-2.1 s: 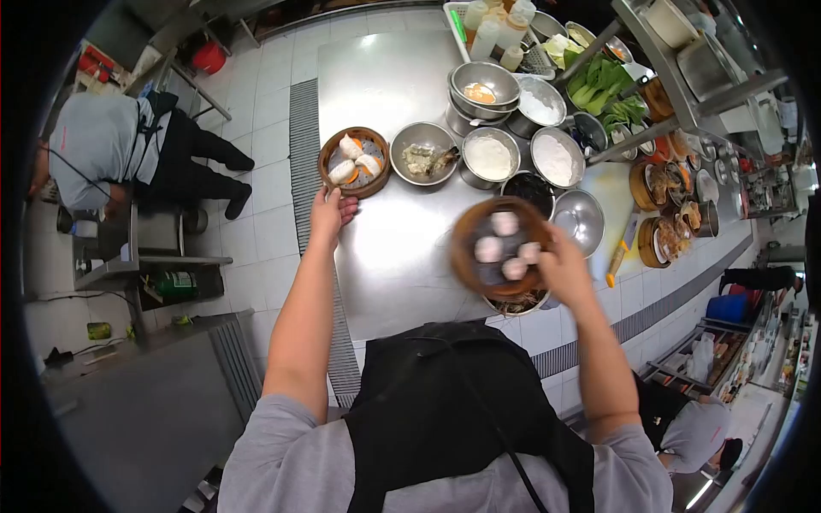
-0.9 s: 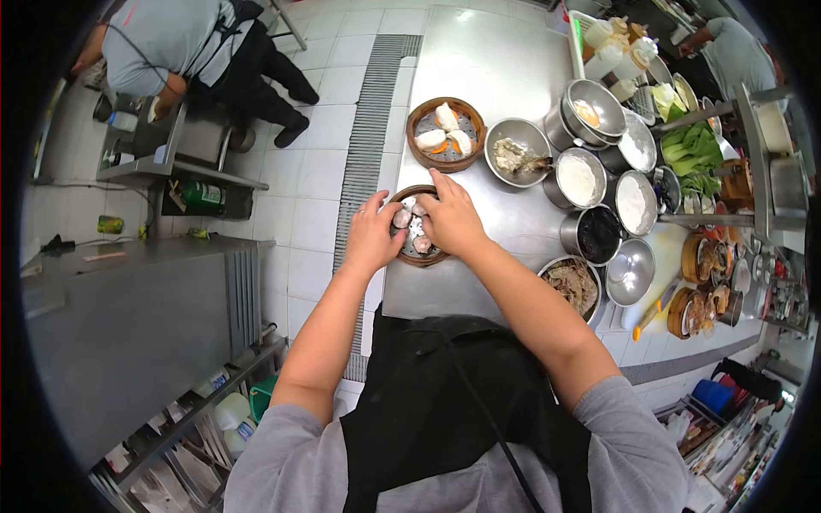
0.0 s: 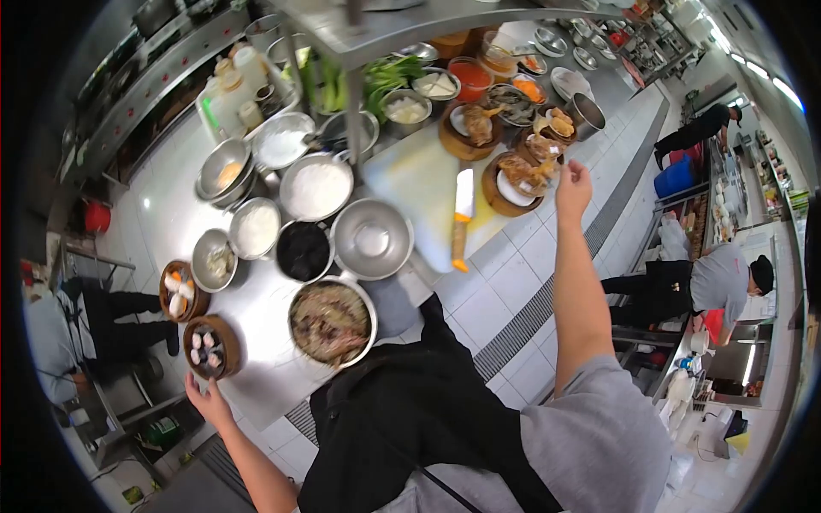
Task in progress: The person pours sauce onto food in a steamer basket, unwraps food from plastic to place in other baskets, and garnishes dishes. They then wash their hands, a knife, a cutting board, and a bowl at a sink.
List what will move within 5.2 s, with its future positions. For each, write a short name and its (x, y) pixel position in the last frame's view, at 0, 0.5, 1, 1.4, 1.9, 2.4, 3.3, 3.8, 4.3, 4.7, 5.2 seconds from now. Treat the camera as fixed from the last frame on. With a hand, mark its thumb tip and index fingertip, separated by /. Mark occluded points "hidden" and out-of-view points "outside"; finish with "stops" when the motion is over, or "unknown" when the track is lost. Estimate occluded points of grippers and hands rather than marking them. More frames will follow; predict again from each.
bamboo steamer with golden rolls: (555, 127) (560, 128) (607, 159) (463, 292) (265, 401) (277, 359) (284, 372) (267, 389) (250, 396) stops
white cup of yellow liquid: hidden hidden hidden hidden hidden (239, 364) (251, 324) (259, 318) stops
left hand: (210, 378)/(189, 369) (266, 407)/(243, 401) (283, 409)/(259, 407) (235, 382)/(221, 376) (255, 451)/(248, 446) (251, 386)/(251, 381) (238, 336)/(240, 334) (222, 343)/(220, 338) (242, 365)/(242, 356) (265, 356)/(262, 342) (265, 360)/(258, 346)
right hand: (564, 162)/(568, 160) (568, 134)/(568, 146) (617, 163)/(617, 159) (492, 280)/(480, 253) (267, 392)/(262, 380) (286, 361)/(282, 340) (318, 370)/(306, 350) (287, 359)/(288, 346) (325, 404)/(332, 399) (308, 343)/(317, 340) (309, 347)/(314, 341)

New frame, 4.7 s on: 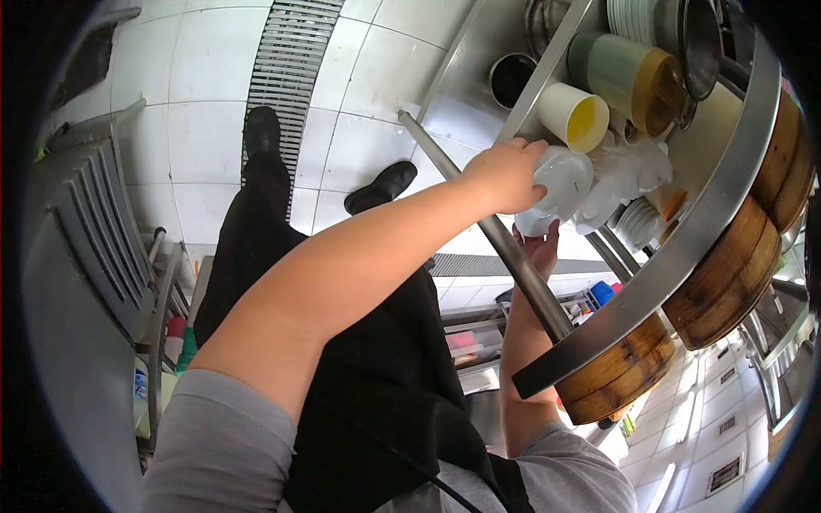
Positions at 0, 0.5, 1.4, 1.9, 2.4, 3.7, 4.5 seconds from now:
round plastic container with white lid: (555, 189) (552, 200) (539, 204) (532, 225) (451, 297) outside outside
left hand: (540, 187)/(538, 145) (534, 195)/(559, 169) (519, 214)/(528, 170) (531, 221)/(532, 197) (425, 195)/(425, 159) unknown
right hand: (558, 220)/(544, 209) (551, 222)/(550, 214) (540, 234)/(533, 215) (531, 255)/(525, 236) (496, 319)/(488, 299) unknown

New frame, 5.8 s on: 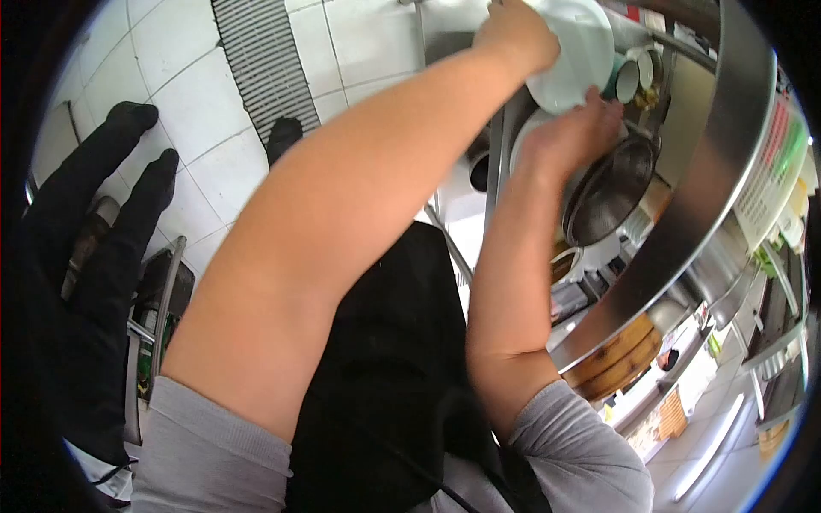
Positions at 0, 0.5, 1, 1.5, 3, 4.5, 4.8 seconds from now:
round plastic container with white lid: (571, 54) (521, 71) (521, 71) hidden hidden hidden hidden
white cup of yellow liquid: (513, 277) (513, 277) (513, 277) (517, 284) (531, 277) (510, 292) (523, 294)
plastic pitcher with brown lid: (531, 259) (531, 259) (531, 259) (531, 259) (535, 293) (528, 291) (528, 291)
white tub of brown sauce: hidden hidden hidden hidden (547, 285) (549, 254) (537, 259)
left hand: (546, 32)/outside (332, 194)/(305, 174) (453, 297)/(440, 275) (503, 288)/(495, 277) (527, 303)/(527, 280) (532, 257)/(543, 246) (516, 262)/(527, 251)
right hand: (592, 84)/(616, 92) (444, 325)/(453, 306) (464, 353)/(465, 341) (473, 336)/(474, 328) (534, 291)/(532, 285) (516, 301)/(514, 295) (518, 306)/(518, 304)

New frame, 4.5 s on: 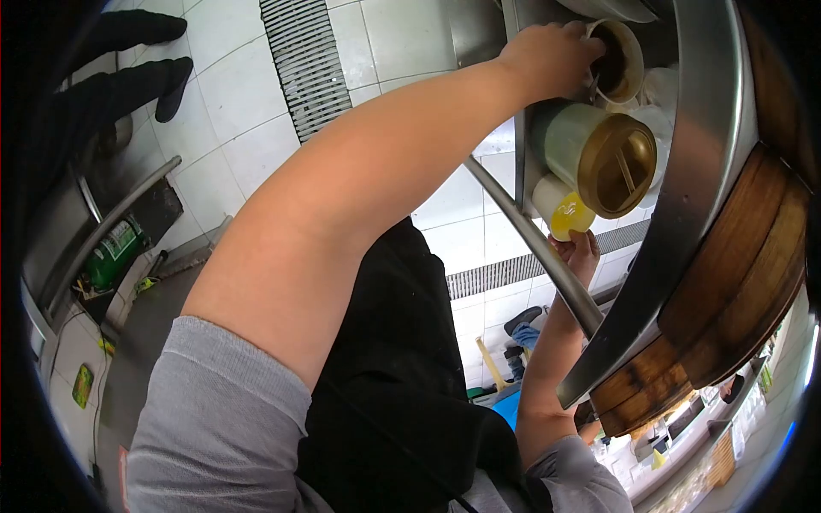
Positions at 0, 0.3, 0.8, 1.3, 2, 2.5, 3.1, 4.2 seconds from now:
white cup of yellow liquid: (564, 209) (583, 230) (531, 307) (482, 180) (576, 53) hidden hidden hidden
white tub of brown sauce: (609, 62) (590, 50) (593, 51) outside (315, 44) (351, 470) outside (667, 508)
metal spoon: (594, 85) (568, 73) (568, 72) (425, 48) (291, 111) outside hidden hidden
left hand: (585, 69)/(597, 51) (559, 63)/(571, 40) (567, 29)/(547, 26) (401, 3)/(384, 15) (259, 75)/(258, 91) (230, 408)/(223, 428) outside outside
right hand: (575, 225)/(571, 218) (577, 248)/(577, 249) (534, 323)/(531, 314) (487, 211)/(486, 192) (525, 61)/(522, 56) outside unknown

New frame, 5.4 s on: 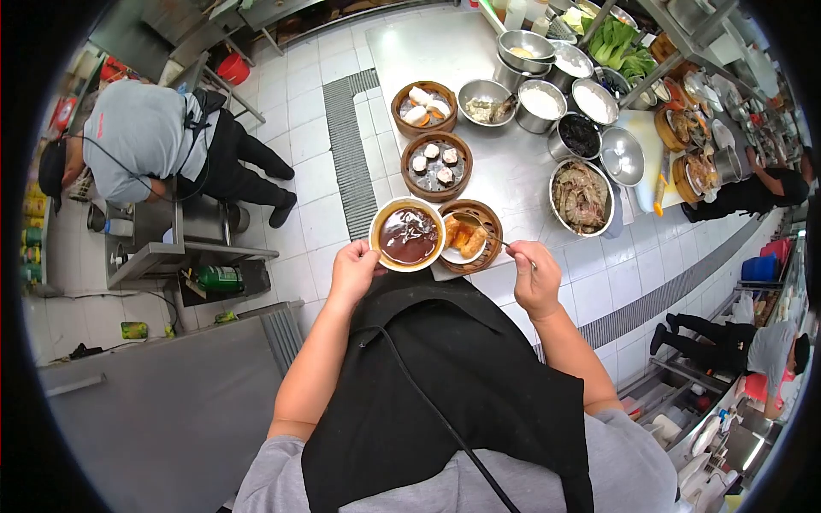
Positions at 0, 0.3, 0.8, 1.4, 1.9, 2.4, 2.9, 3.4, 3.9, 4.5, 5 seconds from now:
plastic pitcher with brown lid: (422, 190) (422, 190) (422, 190) (422, 190) (422, 190) (422, 190) (422, 190) (422, 190) (422, 190) (433, 201) (439, 216)
white tub of brown sauce: (407, 235) (427, 233) (424, 234) (420, 231) (429, 233) (404, 235) (344, 236) (394, 218) (410, 224) (413, 175) (425, 170)
metal spoon: (490, 235) (461, 233) (474, 222) (486, 235) (473, 226) (493, 231) (376, 227) (414, 219) (428, 230) (426, 170) hidden
left hand: (374, 245)/(377, 251) (394, 242)/(389, 256) (392, 245)/(389, 257) (389, 242)/(388, 253) (397, 246)/(392, 256) (374, 247)/(374, 256) (325, 249)/(321, 256) (380, 222)/(383, 218) (399, 226)/(398, 226) (405, 181)/(405, 184) (422, 184)/(419, 184)
right hand: (519, 245)/(515, 243) (480, 243)/(476, 237) (529, 205)/(514, 210) (530, 245)/(520, 239) (520, 211)/(508, 216) (530, 248)/(523, 242) (388, 249)/(400, 228) (406, 289)/(415, 284) (465, 303)/(471, 295) (457, 226)/(460, 209) (477, 267)/(490, 253)

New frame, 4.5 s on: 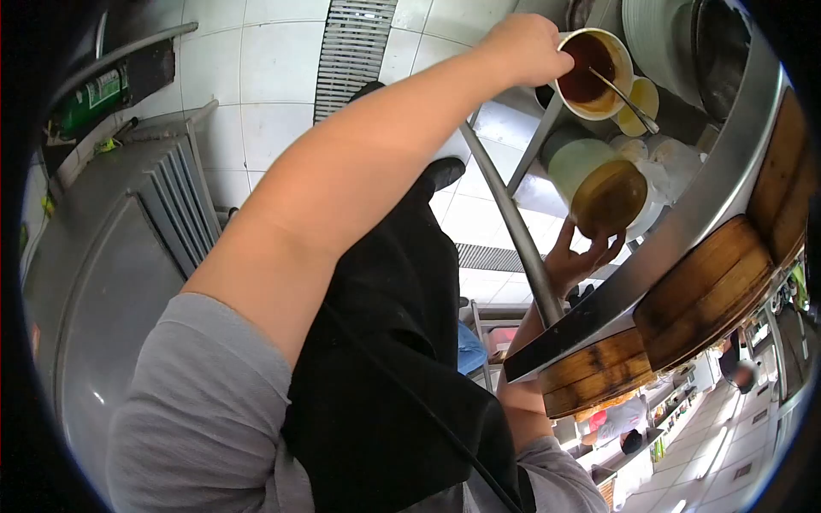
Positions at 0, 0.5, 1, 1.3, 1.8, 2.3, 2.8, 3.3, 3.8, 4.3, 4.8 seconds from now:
plastic pitcher with brown lid: (594, 181) (566, 186) hidden hidden hidden hidden hidden hidden hidden hidden hidden
white tub of brown sauce: (593, 73) (612, 83) hidden hidden hidden hidden hidden hidden hidden hidden hidden
knotted plastic bag of marinated food: (720, 341) (720, 341) (720, 341) (720, 341) (720, 341) (720, 336) (725, 360) (727, 343) (719, 351) (712, 351) (718, 337)
left hand: (564, 61)/(547, 54) (592, 107)/(573, 82) (551, 239)/(533, 161) (683, 470)/(712, 463) (687, 428)/(700, 420) (708, 388)/(715, 382) (724, 360)/(728, 358) (726, 349)/(727, 348) (719, 361)/(724, 360) (715, 360)/(716, 357) (719, 350)/(725, 345)
right hand: (571, 217)/(606, 216) (549, 301)/(575, 293) (568, 361)/(582, 352) (617, 377)/(628, 366) (678, 385)/(684, 378) (723, 344)/(724, 342) (729, 372)/(732, 368) (726, 356)/(727, 354) (718, 363)/(720, 357) (715, 359)/(716, 354) (720, 340)/(723, 335)

